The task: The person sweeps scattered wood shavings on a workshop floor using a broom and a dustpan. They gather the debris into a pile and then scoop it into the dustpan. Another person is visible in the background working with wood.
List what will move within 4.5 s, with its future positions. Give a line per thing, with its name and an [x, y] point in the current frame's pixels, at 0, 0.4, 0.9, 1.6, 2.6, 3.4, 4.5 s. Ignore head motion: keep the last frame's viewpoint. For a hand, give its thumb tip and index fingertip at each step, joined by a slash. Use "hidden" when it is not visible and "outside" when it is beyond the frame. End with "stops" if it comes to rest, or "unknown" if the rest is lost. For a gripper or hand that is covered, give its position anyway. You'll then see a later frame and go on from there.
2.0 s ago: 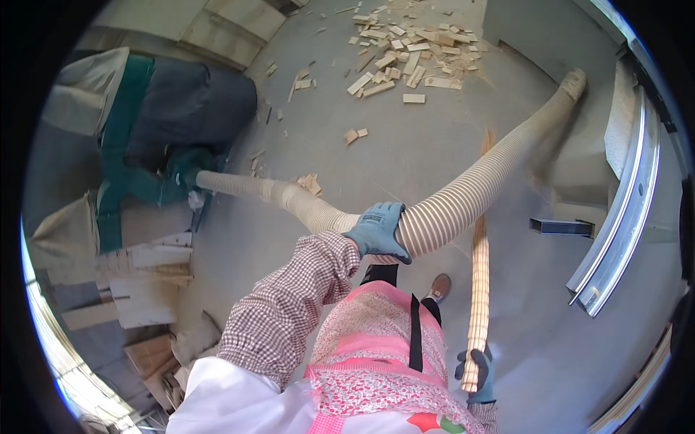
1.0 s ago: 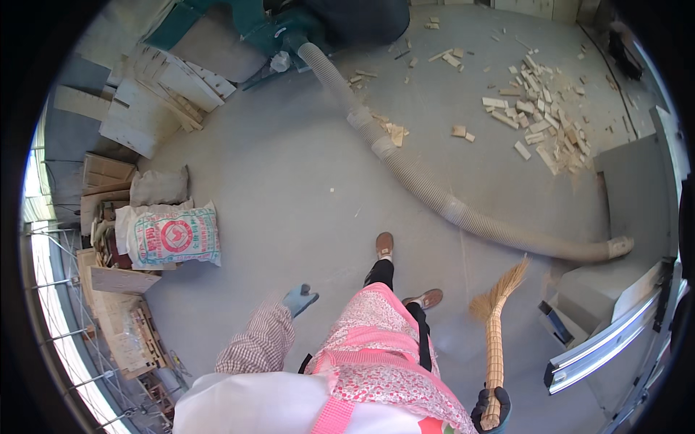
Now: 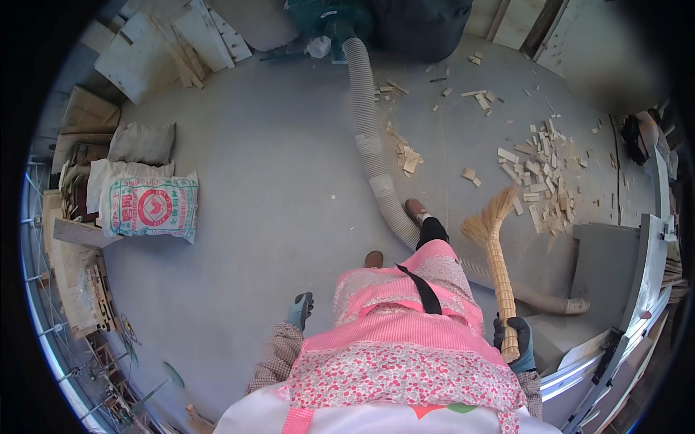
straw broom: [496, 260] [507, 196] [530, 171] [467, 157] [457, 165] [525, 176] [526, 221]
pile of wood scraps: [543, 179] [543, 179] [543, 179] [543, 179] [543, 179] [539, 176] [540, 164]
left hand: [309, 293]/[309, 294] [349, 284]/[345, 286] [395, 253]/[389, 255] [397, 275]/[389, 277] [377, 271]/[369, 275] [394, 264]/[384, 267] [400, 232]/[389, 234]
right hand: [512, 320]/[503, 320] [540, 265]/[532, 261] [569, 220]/[560, 217] [530, 179]/[524, 178] [500, 182]/[504, 181] [570, 218]/[572, 216] [571, 249]/[571, 234]

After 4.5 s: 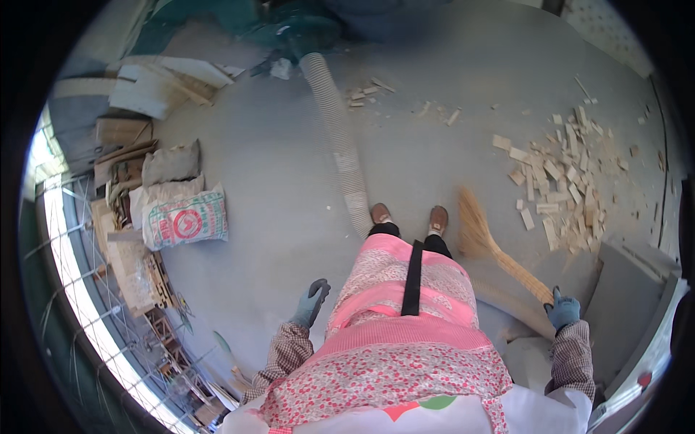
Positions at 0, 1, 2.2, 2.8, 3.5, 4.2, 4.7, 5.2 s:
straw broom: [503, 260] [364, 138] [380, 101] [363, 94] [482, 104] [387, 93] [545, 133] [362, 97]
pile of wood scraps: [563, 179] [563, 179] [563, 179] [563, 179] [550, 145] [531, 106] [557, 135] [552, 115]
left hand: [323, 287]/[324, 282] [287, 250]/[292, 252] [304, 265]/[309, 267] [317, 295]/[322, 296] [297, 256]/[302, 258] [298, 263]/[302, 265] [305, 214]/[308, 217] [285, 167]/[289, 172]
right hand: [549, 306]/[559, 286] [420, 142]/[430, 131] [446, 115]/[447, 97] [391, 107]/[397, 108] [503, 162]/[505, 171] [433, 107]/[445, 108] [565, 195]/[574, 200] [403, 122]/[416, 113]

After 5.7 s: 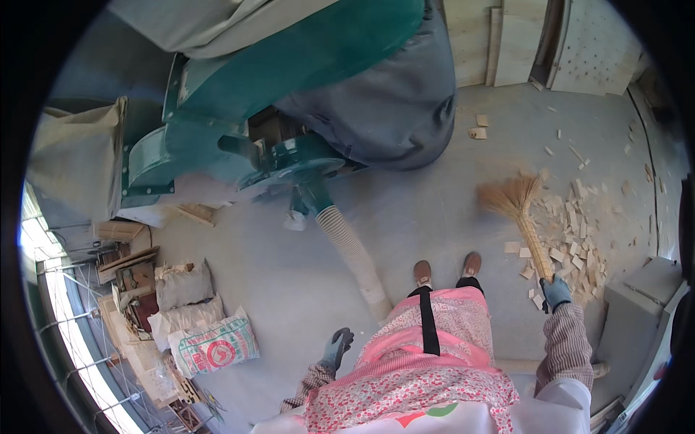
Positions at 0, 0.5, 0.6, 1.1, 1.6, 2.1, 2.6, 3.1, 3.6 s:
straw broom: [529, 231] [431, 248] [439, 230] [546, 180] [522, 129] [508, 107] [590, 159] [525, 170] [607, 219]
pile of wood scraps: [565, 241] [576, 231] [576, 231] [582, 208] [573, 195] [573, 195] [580, 195] [602, 201] [600, 224]
left hand: [346, 333]/[347, 329] [366, 322]/[363, 321] [374, 325]/[370, 325] [414, 306]/[407, 307] [399, 267]/[393, 271] [408, 244]/[404, 249] [407, 226]/[401, 234] [426, 198]/[416, 206] [472, 168]/[456, 174]
right hand: [543, 281]/[552, 279] [482, 274]/[486, 262] [482, 253]/[486, 243] [587, 234]/[591, 219] [569, 154]/[573, 154] [555, 137]/[558, 130] [611, 199]/[616, 207] [558, 218]/[561, 219] [615, 273]/[621, 275]

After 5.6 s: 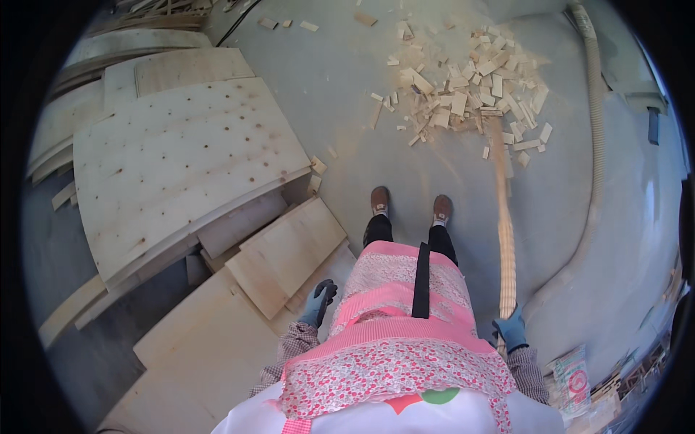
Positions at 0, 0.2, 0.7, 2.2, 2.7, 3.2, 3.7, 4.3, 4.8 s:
straw broom: [503, 212] [488, 284] [386, 167] [568, 229] [592, 258] [599, 230] [602, 203] [610, 152] [617, 129]
pile of wood scraps: [472, 87] [454, 90] [471, 85] [476, 82] [476, 82] [476, 82] [476, 82] [492, 77] [476, 77]
left hand: [328, 286]/[330, 282] [304, 273]/[308, 270] [291, 252]/[296, 251] [410, 215]/[405, 215] [408, 189]/[402, 191] [426, 181]/[421, 181] [468, 253]/[460, 249] [509, 256]/[499, 253] [524, 235]/[517, 236]
right hand: [497, 317]/[511, 301] [477, 309]/[478, 312] [392, 243]/[400, 237] [544, 299]/[548, 291] [590, 274]/[586, 276] [589, 267]/[587, 267] [593, 224]/[592, 230] [627, 232]/[620, 211] [620, 155]/[623, 161]

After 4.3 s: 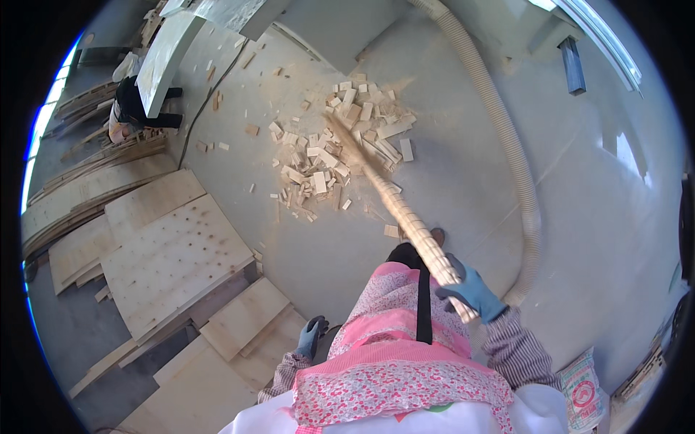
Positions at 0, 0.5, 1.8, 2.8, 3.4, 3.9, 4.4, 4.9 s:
straw broom: [389, 197] [442, 139] [431, 32] [426, 35] [429, 52] [415, 50] [373, 90] [379, 71]
pile of wood scraps: [339, 143] [339, 144] [339, 144] [339, 144] [339, 144] [339, 144] [336, 146] [323, 148]
left hand: [319, 321]/[322, 318] [330, 304]/[336, 302] [418, 256]/[420, 261] [449, 297]/[452, 297] [445, 313]/[448, 315] [436, 309]/[440, 312] [439, 294]/[443, 296] [422, 252]/[425, 251]
right hand: [443, 289]/[448, 256] [450, 173]/[460, 178] [465, 72]/[466, 64] [475, 57]/[471, 45] [489, 96]/[478, 75] [469, 86]/[455, 64] [423, 119]/[419, 106] [463, 79]/[447, 66]

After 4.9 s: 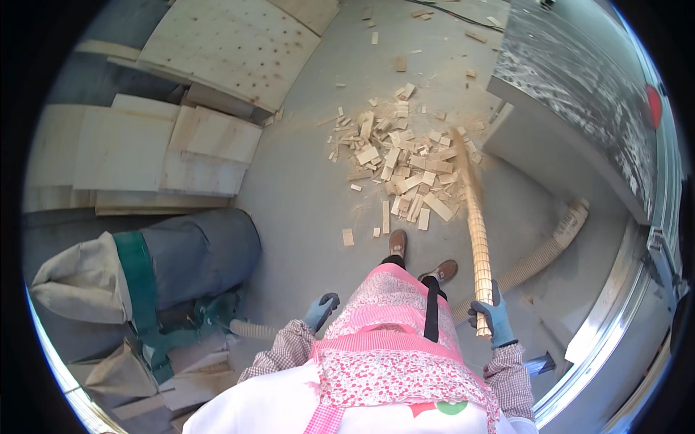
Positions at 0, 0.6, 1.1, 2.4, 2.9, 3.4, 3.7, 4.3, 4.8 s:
straw broom: [476, 222] [490, 248] [478, 227] [504, 216] [481, 200] [431, 133] [464, 188] [468, 183] [379, 286]
pile of wood scraps: [400, 157] [395, 135] [395, 135] [395, 135] [395, 135] [401, 119] [408, 121] [402, 138] [379, 152]
left hand: [335, 298]/[337, 297] [311, 241]/[315, 245] [295, 222]/[299, 227] [327, 233]/[328, 235] [319, 250]/[320, 251] [320, 262]/[321, 267] [350, 275]/[351, 276] [387, 325]/[387, 323] [417, 280]/[423, 282]
right hand: [476, 305]/[491, 283] [503, 263]/[498, 269] [499, 258]/[489, 260] [524, 241]/[518, 244] [472, 221]/[473, 230] [433, 170]/[431, 175] [486, 274]/[491, 263] [491, 250]/[491, 247] [426, 290]/[425, 299]

